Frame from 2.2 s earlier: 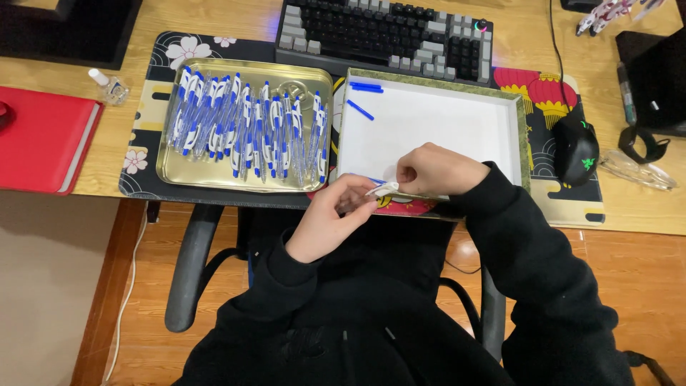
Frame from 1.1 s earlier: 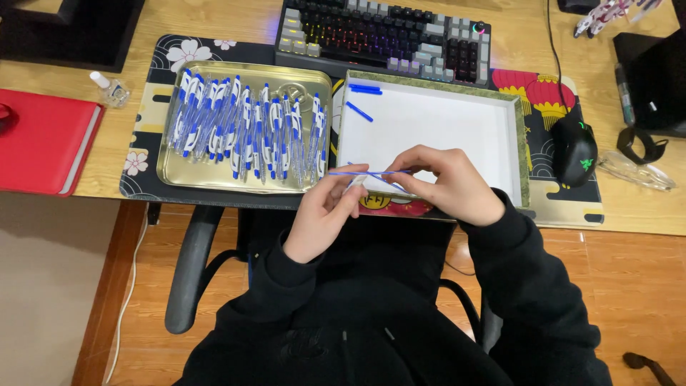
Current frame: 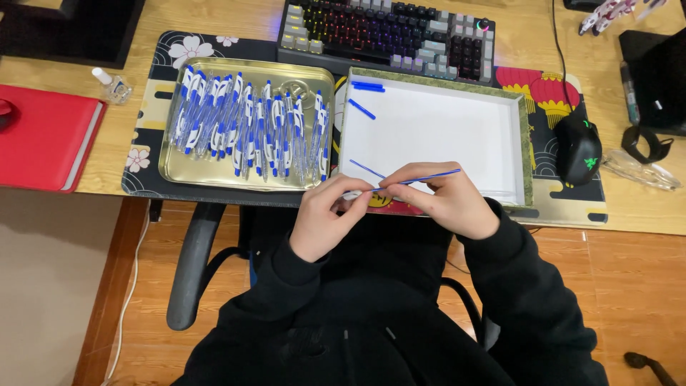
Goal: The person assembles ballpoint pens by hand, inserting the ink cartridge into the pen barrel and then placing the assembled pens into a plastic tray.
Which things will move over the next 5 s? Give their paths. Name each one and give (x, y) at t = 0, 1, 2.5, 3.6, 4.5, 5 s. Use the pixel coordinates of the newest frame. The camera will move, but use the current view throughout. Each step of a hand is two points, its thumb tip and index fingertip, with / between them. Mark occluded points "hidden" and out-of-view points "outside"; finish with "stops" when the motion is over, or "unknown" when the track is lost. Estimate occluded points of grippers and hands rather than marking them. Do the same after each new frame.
clear pen with white clip: (352, 195) (341, 187) (341, 195) (346, 181) (213, 108) (190, 98)
blue pen plunger: (362, 109) (369, 112) (374, 178) (354, 171) hidden hidden
left hand: (370, 194)/(374, 190) (361, 185)/(355, 174) (363, 189)/(368, 180) (352, 185)/(352, 167) (206, 102)/(217, 97) (239, 146)/(233, 135)
right hand: (387, 186)/(380, 188) (382, 122)/(377, 110) (378, 183)/(374, 171) (392, 203)/(379, 171) (451, 202)/(437, 186) (545, 138)/(536, 137)

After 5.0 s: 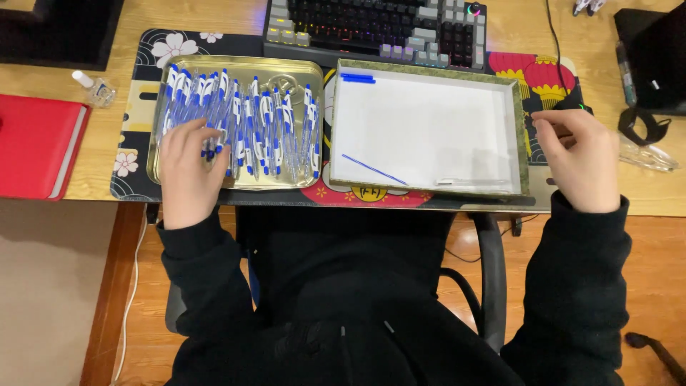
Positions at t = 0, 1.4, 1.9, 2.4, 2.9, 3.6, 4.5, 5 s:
blue ink refill: (374, 169) (438, 115) (527, 175) (485, 209) (492, 207) (447, 243) (454, 234) (444, 234)
clear pen with white clip: hidden hidden (226, 124) (221, 134) (265, 133) (386, 201) (391, 216) (398, 215)
left hand: (225, 147)/(219, 135) (320, 162)/(318, 149) (230, 141)/(222, 131) (222, 148)/(215, 142) (254, 150)/(248, 138) (383, 205)/(378, 173) (398, 220)/(397, 203) (400, 222)/(403, 207)
right hand: (537, 126)/(528, 125) (431, 146)/(437, 139) (486, 188)/(482, 174) (464, 189)/(463, 181) (478, 188)/(464, 185) (407, 213)/(405, 212) (411, 216)/(408, 215) (401, 216)/(399, 202)

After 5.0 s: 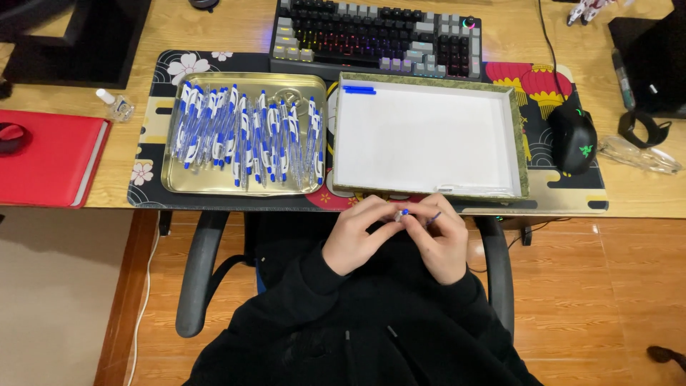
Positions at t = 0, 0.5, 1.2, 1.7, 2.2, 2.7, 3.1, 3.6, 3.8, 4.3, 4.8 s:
blue ink refill: (434, 218) (473, 196) (358, 91) (352, 89) (367, 100) (435, 131) (459, 96) (440, 113) (484, 84) (504, 85) (490, 83)
clear pen with white clip: (400, 216) (409, 228) (401, 226) (404, 233) (376, 215) (380, 154) (412, 105) (412, 118) (460, 92) (502, 82) (499, 72)
blue pen plunger: (405, 212) (432, 189) (347, 102) (350, 93) stops
blue ink refill: hidden hidden hidden hidden hidden hidden (364, 155) (365, 149) (374, 157) (371, 169) hidden
small metal spring: hidden hidden hidden hidden hidden hidden hidden (386, 126) (433, 99) hidden hidden
left hand: (402, 222)/(404, 207) (408, 233)/(415, 224) (401, 231)/(410, 221) (403, 237)/(412, 231) (378, 215)/(386, 192) (341, 174)/(342, 164) (347, 180)/(349, 177) (344, 179)/(351, 177) (342, 183)/(342, 173) (356, 182)/(353, 166) (366, 191)/(368, 174)
right hand: (403, 216)/(401, 203) (432, 178)/(429, 176) (365, 103)/(366, 100) (366, 98)/(367, 95) (363, 113)/(365, 113) (398, 158)/(385, 141) (412, 99)/(405, 94) (394, 114)/(387, 118) (441, 89)/(436, 92) (503, 99)/(513, 108) (504, 94)/(513, 94)

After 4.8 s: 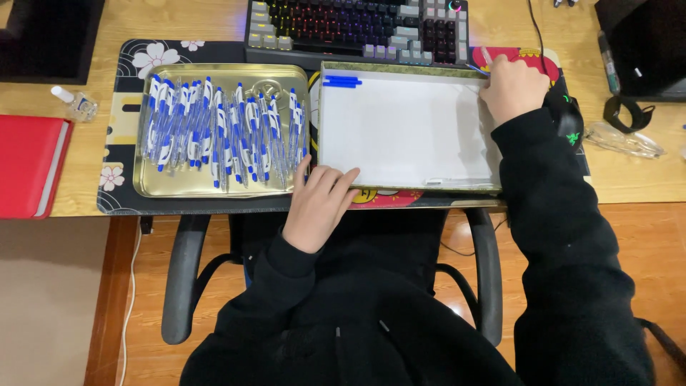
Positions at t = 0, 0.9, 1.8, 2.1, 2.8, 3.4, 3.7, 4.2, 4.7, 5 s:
blue ink refill: (478, 70) (479, 130) (480, 145) (476, 133) (461, 147) (446, 180) (435, 188) (419, 213) (404, 226) (418, 215)
clear pen with white clip: (488, 59) (469, 139) (464, 167) (466, 179) stops
clear pen with white clip: hidden hidden hidden (255, 143) (245, 140) (385, 195) (383, 196) (348, 185) (348, 189) (357, 200)
left hand: (355, 189)/(355, 172) (350, 189)/(356, 175) (339, 189)/(337, 165) (269, 152)/(265, 148) (249, 164)/(244, 144) (360, 214)/(375, 193) (365, 212)/(372, 195) (348, 191)/(352, 176) (353, 194)/(348, 179) (364, 207)/(355, 189)
right hand: (492, 81)/(502, 82) (470, 147)/(470, 140) (466, 166)/(471, 164) (458, 141)/(474, 149) (449, 147)/(444, 147) (400, 181)/(392, 175) (417, 178)/(392, 161) (392, 204)/(377, 194) (377, 210)/(367, 198) (381, 207)/(367, 200)

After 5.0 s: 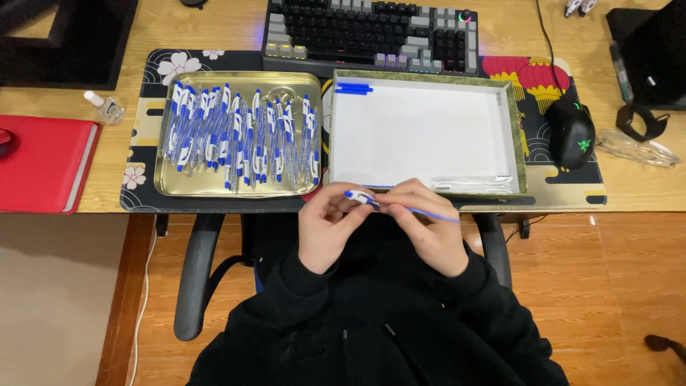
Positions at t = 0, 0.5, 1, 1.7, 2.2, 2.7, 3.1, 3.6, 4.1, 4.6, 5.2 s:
blue ink refill: (424, 213) (458, 175) (425, 191) (339, 95) (334, 98) (357, 111) (392, 184) (424, 130) (533, 67) (453, 111) (523, 71)
clear pen with white clip: (366, 199) (373, 206) (384, 211) (390, 227) (384, 226) (359, 207) (355, 180) (384, 153) (495, 80) (443, 127) (526, 72)
blue pen plunger: hidden hidden (392, 191) (343, 105) (338, 93) (352, 94) stops
blue ink refill: hidden hidden hidden hidden hidden hidden hidden hidden (375, 150) (381, 150) (368, 178)
left hand: (372, 206)/(364, 189) (382, 208)/(377, 190) (391, 219)/(389, 205) (393, 227)/(400, 214) (388, 224)/(395, 219) (354, 203)/(358, 175) (330, 178)/(332, 169) (348, 183)/(352, 176) (342, 181)/(349, 177) (344, 184)/(349, 175) (336, 183)/(342, 173)
right hand: (388, 205)/(376, 198) (424, 175)/(399, 181) (385, 195)/(376, 193) (357, 104)/(359, 103) (345, 103)/(351, 101) (359, 115)/(357, 113) (374, 193)/(367, 177) (394, 149)/(387, 144) (501, 66)/(484, 74) (424, 119)/(416, 122) (512, 80)/(534, 103)

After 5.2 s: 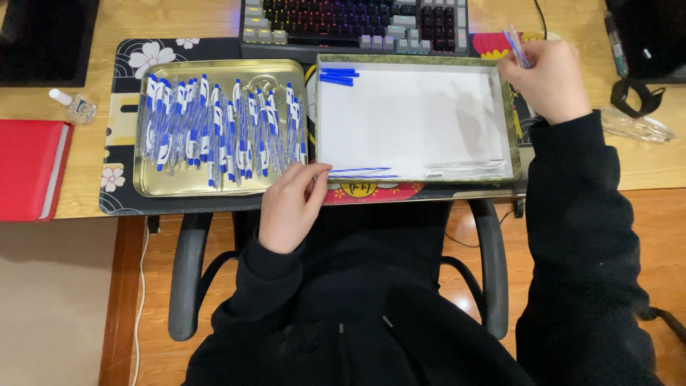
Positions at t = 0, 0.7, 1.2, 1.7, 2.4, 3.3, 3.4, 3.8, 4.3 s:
blue ink refill: (516, 50) (481, 62) (483, 80) (471, 114) (471, 140) (479, 119) (479, 118) (477, 115) (483, 115)
clear pen with white clip: (519, 51) (485, 63) (482, 83) (458, 135) (464, 155) (463, 163) stops
left hand: (323, 177)/(330, 166) (328, 179)/(334, 164) (354, 192)/(339, 163) (365, 195)/(352, 160) (393, 191)/(375, 157) (374, 184)/(364, 166) (367, 180)/(355, 156) (260, 150)/(255, 145) (258, 148)/(253, 133)
right hand: (505, 60)/(528, 84) (483, 73)/(497, 87) (478, 96)/(479, 79) (469, 137)/(469, 137) (466, 158)/(475, 155) (470, 129)/(479, 135) (471, 129)/(477, 132) (465, 125)/(476, 132) (471, 124)/(471, 127)

